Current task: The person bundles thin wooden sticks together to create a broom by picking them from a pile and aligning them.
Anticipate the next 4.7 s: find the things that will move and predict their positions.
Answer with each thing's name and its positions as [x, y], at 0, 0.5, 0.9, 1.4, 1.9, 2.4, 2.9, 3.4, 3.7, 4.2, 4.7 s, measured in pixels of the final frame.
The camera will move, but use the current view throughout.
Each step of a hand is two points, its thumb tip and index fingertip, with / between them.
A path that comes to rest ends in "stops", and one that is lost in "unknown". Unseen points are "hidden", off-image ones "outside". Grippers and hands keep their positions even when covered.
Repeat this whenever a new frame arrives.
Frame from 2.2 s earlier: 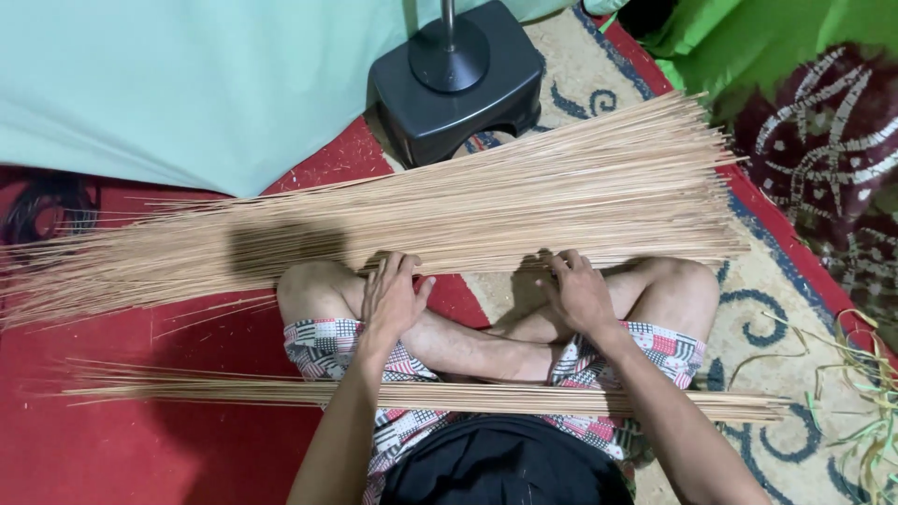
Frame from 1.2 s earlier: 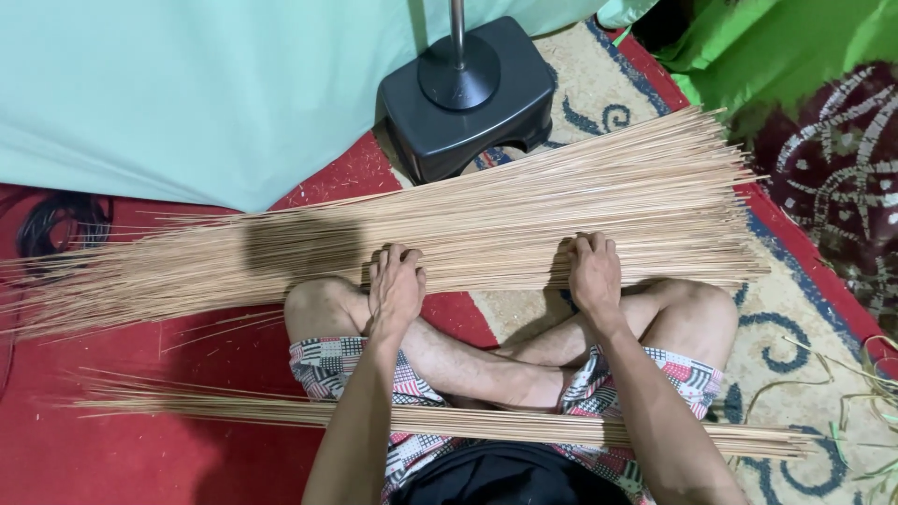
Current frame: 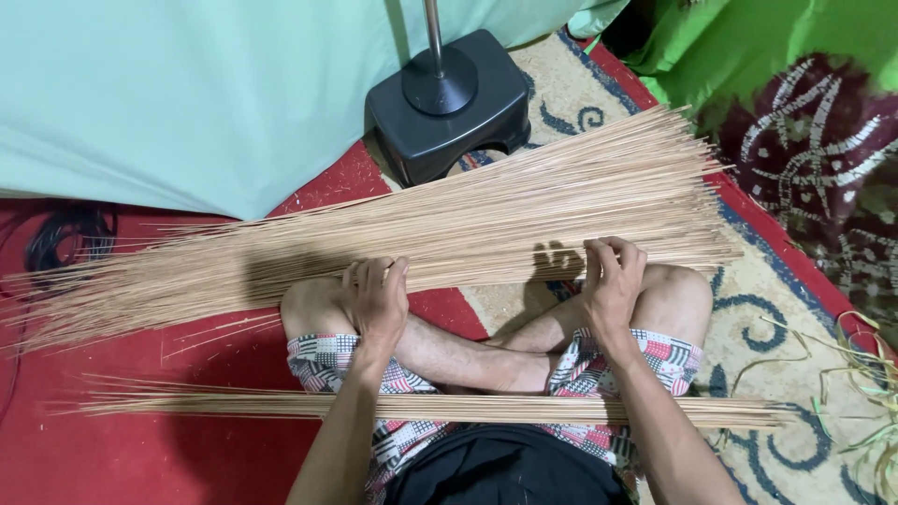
thin wooden stick: [421, 260] [415, 343] hidden hidden hidden hidden hidden hidden hidden hidden hidden
left hand: [405, 265]/[406, 260] [412, 350]/[420, 339] [426, 401]/[432, 385] [439, 399]/[437, 381] [444, 391]/[438, 368] [453, 347]/[450, 329] [424, 271]/[420, 263] stops
right hand: [588, 247]/[585, 244] [625, 340]/[618, 335] [644, 403]/[643, 386] [639, 409]/[644, 387] [606, 386]/[615, 373] [555, 337]/[561, 328] [555, 263]/[553, 250] [561, 248]/[554, 240] [561, 246]/[557, 246] stops

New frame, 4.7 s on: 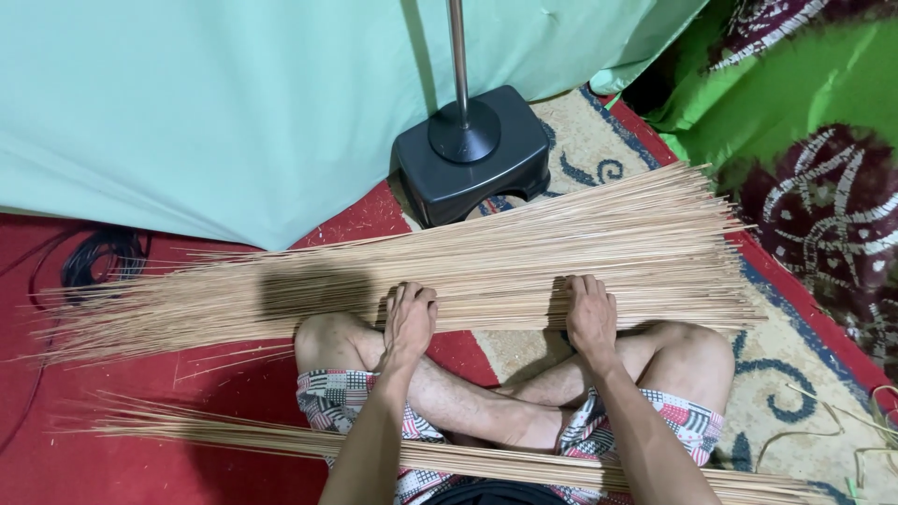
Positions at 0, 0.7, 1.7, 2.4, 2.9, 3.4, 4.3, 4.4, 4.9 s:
slim bundle of thin wooden sticks: [463, 460] [463, 460] [463, 460] [474, 448] [475, 446] [457, 456] stops
thin wooden stick: hidden [444, 293] [457, 412] hidden hidden hidden hidden hidden hidden
left hand: [436, 306]/[435, 298] [436, 298]/[436, 294] [452, 429]/[455, 412] [459, 448]/[460, 431] [464, 444]/[465, 419] [484, 373]/[487, 353] [501, 336]/[498, 294] stops
right hand: [571, 291]/[568, 290] [587, 291]/[578, 286] [596, 443]/[609, 436] [589, 452]/[603, 441] [590, 449]/[603, 438] [581, 384]/[589, 377] [565, 291]/[571, 289] stops

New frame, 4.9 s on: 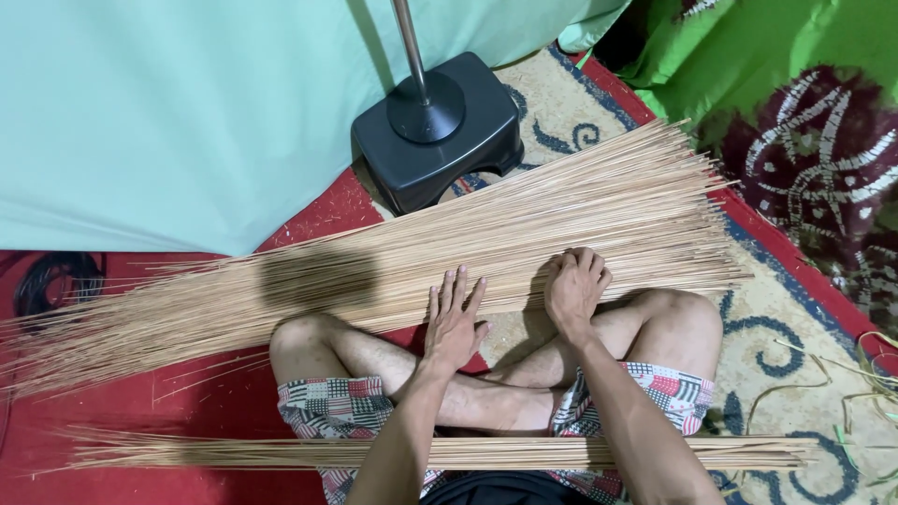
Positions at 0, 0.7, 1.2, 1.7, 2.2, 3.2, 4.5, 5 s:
left hand: [489, 323]/[482, 280] [484, 325]/[481, 280] [472, 325]/[476, 277] [464, 313]/[472, 280] [459, 294]/[465, 269] [426, 305]/[430, 302] [467, 459]/[465, 448] [473, 458]/[468, 438]
right hand: [553, 267]/[556, 268] [521, 335]/[519, 330] [526, 327]/[526, 328] [550, 301]/[542, 288] [536, 290]/[544, 289] [578, 297]/[587, 291] [566, 453]/[573, 441] [562, 450]/[572, 443]

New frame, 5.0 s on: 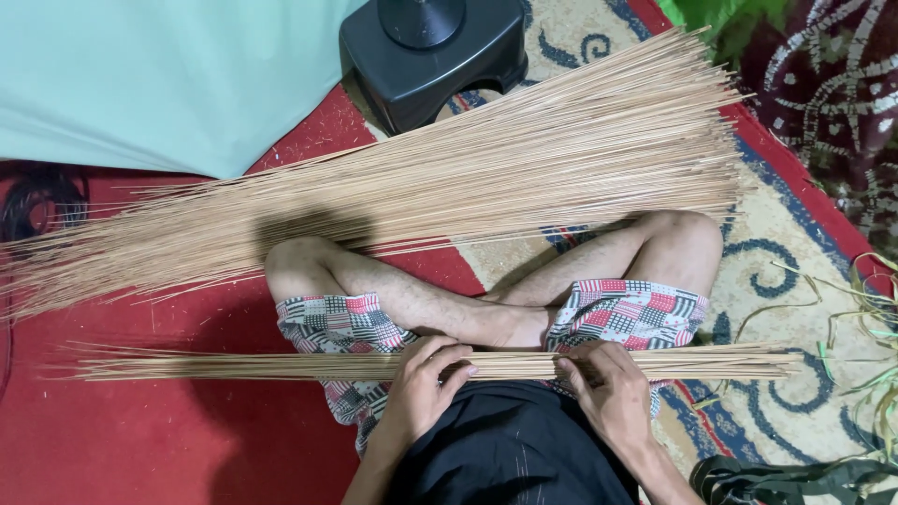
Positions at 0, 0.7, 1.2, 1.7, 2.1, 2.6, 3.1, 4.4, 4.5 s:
thin wooden stick: hidden hidden hidden hidden hidden [453, 239] [454, 236] [435, 321] [436, 328]
left hand: [474, 370]/[469, 352] [455, 279]/[454, 268] [448, 260]/[451, 254] [444, 256]/[454, 249] [443, 258]/[452, 246] [436, 253]/[442, 239] [436, 241]/[440, 239] [459, 324]/[464, 311] [466, 334]/[470, 322]
right hand: [560, 365]/[570, 359] [557, 275]/[554, 269] [561, 251]/[558, 256] [550, 239]/[546, 241] [552, 241]/[542, 237] [547, 239]/[543, 239] [550, 236]/[547, 233] [577, 318]/[577, 304] [574, 329]/[573, 315]

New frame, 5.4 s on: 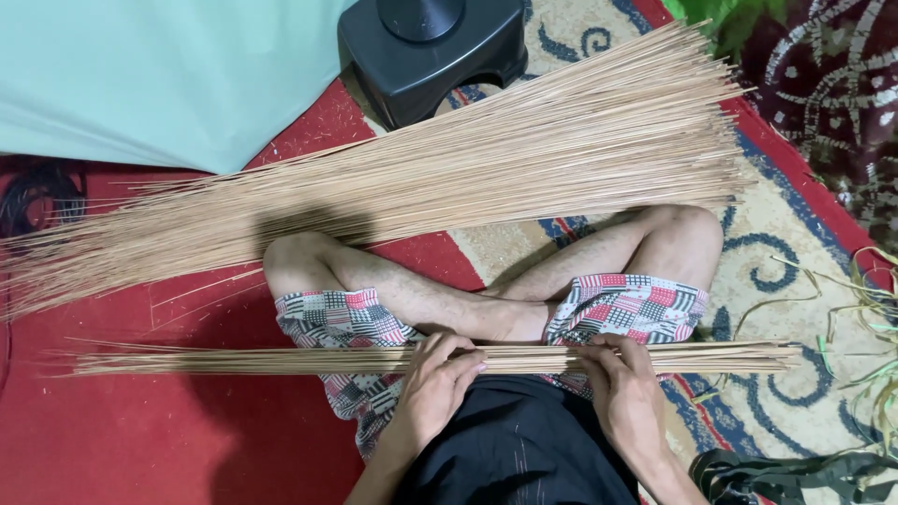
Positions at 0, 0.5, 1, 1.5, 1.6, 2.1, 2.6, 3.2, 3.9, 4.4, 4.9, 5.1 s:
thin wooden stick: hidden hidden hidden hidden hidden hidden hidden hidden hidden [457, 226] [460, 243] [461, 270]
left hand: [482, 368]/[484, 358] [482, 362]/[482, 354] [485, 359]/[482, 348] [474, 305]/[474, 295] [466, 288]/[466, 277] [441, 249]/[437, 244] [435, 246]/[435, 238] [428, 243]/[434, 238] [434, 227]/[437, 224] [433, 229]/[438, 225] [441, 250]/[448, 243] [439, 276]/[445, 268]
right hand: [585, 367]/[581, 350] [585, 364]/[582, 352] [574, 359]/[583, 348] [557, 305]/[560, 302] [558, 289]/[562, 282] [568, 219]/[571, 213] [568, 213]/[566, 213] [567, 217]/[568, 217] [575, 221]/[584, 225] [582, 223]/[592, 224] [606, 244]/[616, 241] [611, 267]/[618, 264]

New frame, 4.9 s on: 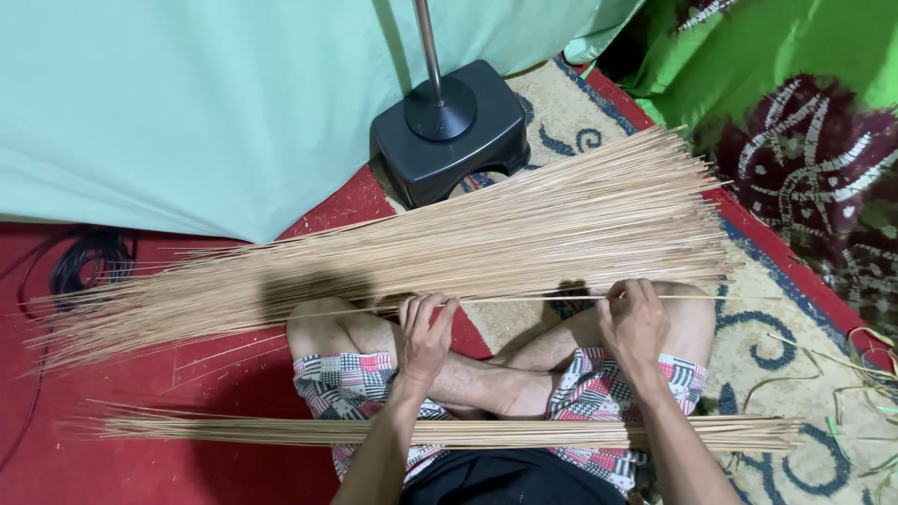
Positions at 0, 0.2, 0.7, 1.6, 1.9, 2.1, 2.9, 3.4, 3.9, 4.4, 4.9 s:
thin wooden stick: [469, 300] [470, 325] [452, 392] hidden hidden hidden hidden hidden hidden hidden hidden
left hand: [452, 306]/[459, 299] [450, 330]/[456, 323] [488, 397]/[488, 385] [488, 416]/[489, 408] [487, 418]/[488, 406] [492, 420]/[493, 406] [495, 412]/[491, 399] [447, 328]/[448, 321] [430, 289]/[427, 290] [428, 288]/[427, 282] [427, 288]/[428, 283]
right hand: [606, 302]/[615, 299] [611, 323]/[618, 321] [569, 395]/[578, 383] [584, 422]/[579, 411] [580, 421]/[572, 410] [574, 422]/[575, 411] [561, 415]/[566, 407] [560, 326]/[558, 317] [561, 271]/[558, 258] [560, 264]/[559, 261] [559, 267]/[560, 265]

